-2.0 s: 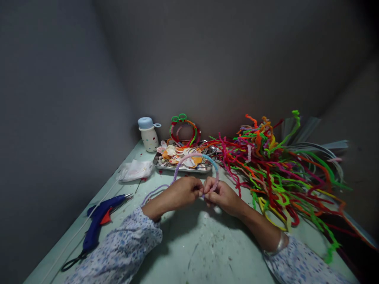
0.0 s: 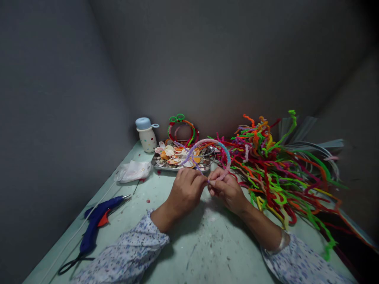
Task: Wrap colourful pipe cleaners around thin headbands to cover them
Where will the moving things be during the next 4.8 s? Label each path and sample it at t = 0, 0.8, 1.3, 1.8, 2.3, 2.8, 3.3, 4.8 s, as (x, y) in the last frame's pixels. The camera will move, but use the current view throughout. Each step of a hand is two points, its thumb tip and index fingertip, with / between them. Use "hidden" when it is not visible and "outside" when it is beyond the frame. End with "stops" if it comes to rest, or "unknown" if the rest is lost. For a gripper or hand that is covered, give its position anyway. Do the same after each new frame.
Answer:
pastel wrapped headband: (218, 143) (217, 142) (217, 141) (217, 142) (221, 144) (218, 141) (220, 139) (226, 151)
left hand: (206, 183)/(207, 181) (204, 183)/(205, 182) (203, 180)/(203, 178) (204, 181)/(204, 180) (204, 180)/(204, 178) (203, 180)/(205, 179) (207, 179)/(207, 174) (200, 173)/(203, 175)
right hand: (211, 181)/(213, 183) (210, 181)/(211, 181) (209, 178)/(211, 179) (209, 179)/(210, 180) (208, 178)/(209, 178) (208, 179)/(209, 179) (212, 178)/(213, 178) (204, 174)/(205, 174)

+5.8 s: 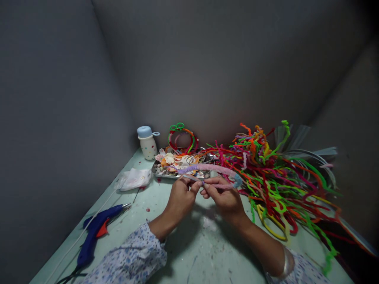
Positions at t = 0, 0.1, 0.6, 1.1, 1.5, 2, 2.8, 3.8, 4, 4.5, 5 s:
pastel wrapped headband: (223, 170) (225, 170) (220, 172) (225, 155) (221, 148) (217, 152) (211, 154) (207, 158) (205, 160) (222, 151) (219, 153)
purple pipe cleaner: (188, 172) (188, 172) (188, 172) (191, 171) (192, 170) (190, 168) (192, 172) hidden hidden (180, 167) (176, 168)
left hand: (201, 181)/(203, 185) (203, 182)/(205, 187) (201, 183)/(202, 187) (198, 186)/(197, 183) (201, 185)/(203, 182) (201, 186)/(201, 187) (202, 189)/(202, 188) (198, 190)/(200, 190) (198, 192)/(199, 193) (213, 201)/(217, 198) (204, 186)/(204, 185)
right hand: (204, 183)/(205, 183) (206, 182)/(206, 182) (205, 185)/(203, 183) (205, 182)/(204, 180) (204, 183)/(203, 182) (204, 186)/(203, 186) (205, 187)/(202, 188) (204, 189)/(206, 185) (203, 191)/(205, 188) (213, 179)/(216, 179) (207, 185)/(208, 186)

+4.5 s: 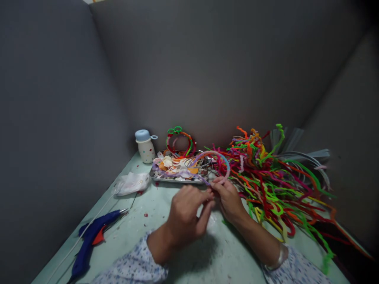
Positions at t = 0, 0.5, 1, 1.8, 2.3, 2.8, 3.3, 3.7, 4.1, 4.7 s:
pastel wrapped headband: (219, 155) (216, 156) (216, 158) (214, 159) (212, 162) (213, 162) (213, 161) (215, 162) (215, 165) (213, 162)
purple pipe cleaner: (178, 171) (174, 172) (170, 182) (166, 188) (175, 173) (172, 177) (173, 177) (176, 171) (172, 182) (188, 170)
left hand: (211, 205)/(214, 203) (201, 190)/(202, 189) (202, 190)/(202, 192) (200, 189)/(201, 190) (200, 190)/(201, 194) (200, 191)/(201, 195) (201, 192)/(200, 195) (192, 182)/(192, 182) (190, 181)/(190, 184) (197, 191)/(194, 189)
right hand: (211, 183)/(214, 183) (205, 189)/(206, 190) (202, 189)/(205, 191) (202, 189)/(204, 190) (202, 192)/(204, 193) (202, 193)/(204, 192) (202, 192)/(203, 193) (202, 189)/(204, 191) (202, 190)/(205, 192) (207, 188)/(207, 191)

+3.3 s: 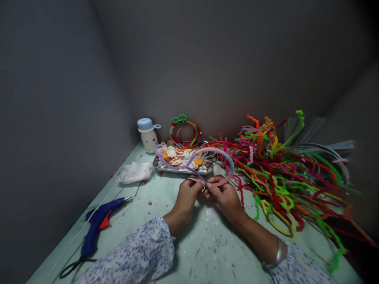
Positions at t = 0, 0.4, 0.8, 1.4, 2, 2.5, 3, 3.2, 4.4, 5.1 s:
pastel wrapped headband: (220, 151) (222, 152) (222, 155) (220, 152) (222, 147) (219, 145) (218, 145) (218, 145) (218, 144) (226, 139)
purple pipe cleaner: (176, 167) (180, 161) (176, 172) (192, 160) (189, 164) (180, 165) (182, 164) (190, 161) (188, 166) (208, 180)
left hand: (206, 183)/(205, 186) (197, 173)/(196, 172) (195, 171)/(195, 174) (202, 182)/(199, 180) (208, 184)/(210, 182) (206, 183)/(207, 181) (205, 184)/(207, 182) (205, 184)/(207, 182) (208, 183)/(208, 179) (208, 181)/(206, 179)
right hand: (207, 183)/(208, 184) (207, 180)/(209, 182) (207, 180)/(210, 183) (213, 179)/(213, 182) (215, 180)/(213, 181) (215, 179)/(214, 178) stops

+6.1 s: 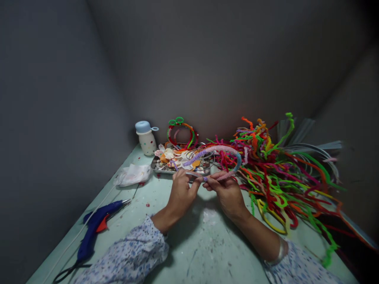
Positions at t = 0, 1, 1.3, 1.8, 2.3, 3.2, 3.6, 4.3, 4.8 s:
pastel wrapped headband: (229, 149) (229, 159) (227, 152) (227, 159) (224, 143) (215, 154) (214, 155) (210, 154) (209, 152)
purple pipe cleaner: (204, 179) (204, 179) (203, 179) (203, 180) (200, 178) (158, 197) (157, 197) (153, 196) (152, 198)
left hand: (201, 178)/(203, 179) (202, 176)/(204, 178) (201, 176)/(202, 180) (200, 178)/(203, 182) (202, 182)/(200, 178) (204, 182)/(204, 182) (204, 184)/(204, 184) (202, 186)/(203, 188) (199, 187)/(200, 188)
right hand: (208, 177)/(210, 179) (207, 176)/(210, 178) (207, 177)/(210, 179) (206, 178)/(208, 180) (211, 174)/(213, 175) (210, 179)/(210, 181) (211, 179)/(211, 182) (209, 183)/(208, 185) (205, 185)/(207, 185)

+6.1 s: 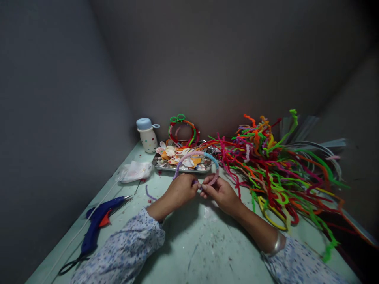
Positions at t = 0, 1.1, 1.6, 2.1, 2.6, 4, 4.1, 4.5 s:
pastel wrapped headband: (207, 155) (220, 145) (224, 147) (223, 146) (223, 145) (212, 152) stops
purple pipe cleaner: (151, 197) (172, 163) (172, 162) (173, 161) (164, 174) (208, 174) (206, 171) (209, 174)
left hand: (198, 184)/(199, 188) (205, 183)/(210, 176) (204, 181)/(207, 182) (203, 183)/(210, 182) (203, 182)/(205, 182) (205, 173)/(206, 175) (203, 170)/(204, 171) (207, 173)/(208, 175)
right hand: (203, 186)/(204, 184) (211, 174)/(207, 177) (211, 174)/(209, 179) (210, 174)/(209, 181) (211, 174)/(210, 181) (217, 163)/(211, 175) (222, 160)/(218, 173) (214, 175)/(208, 176)

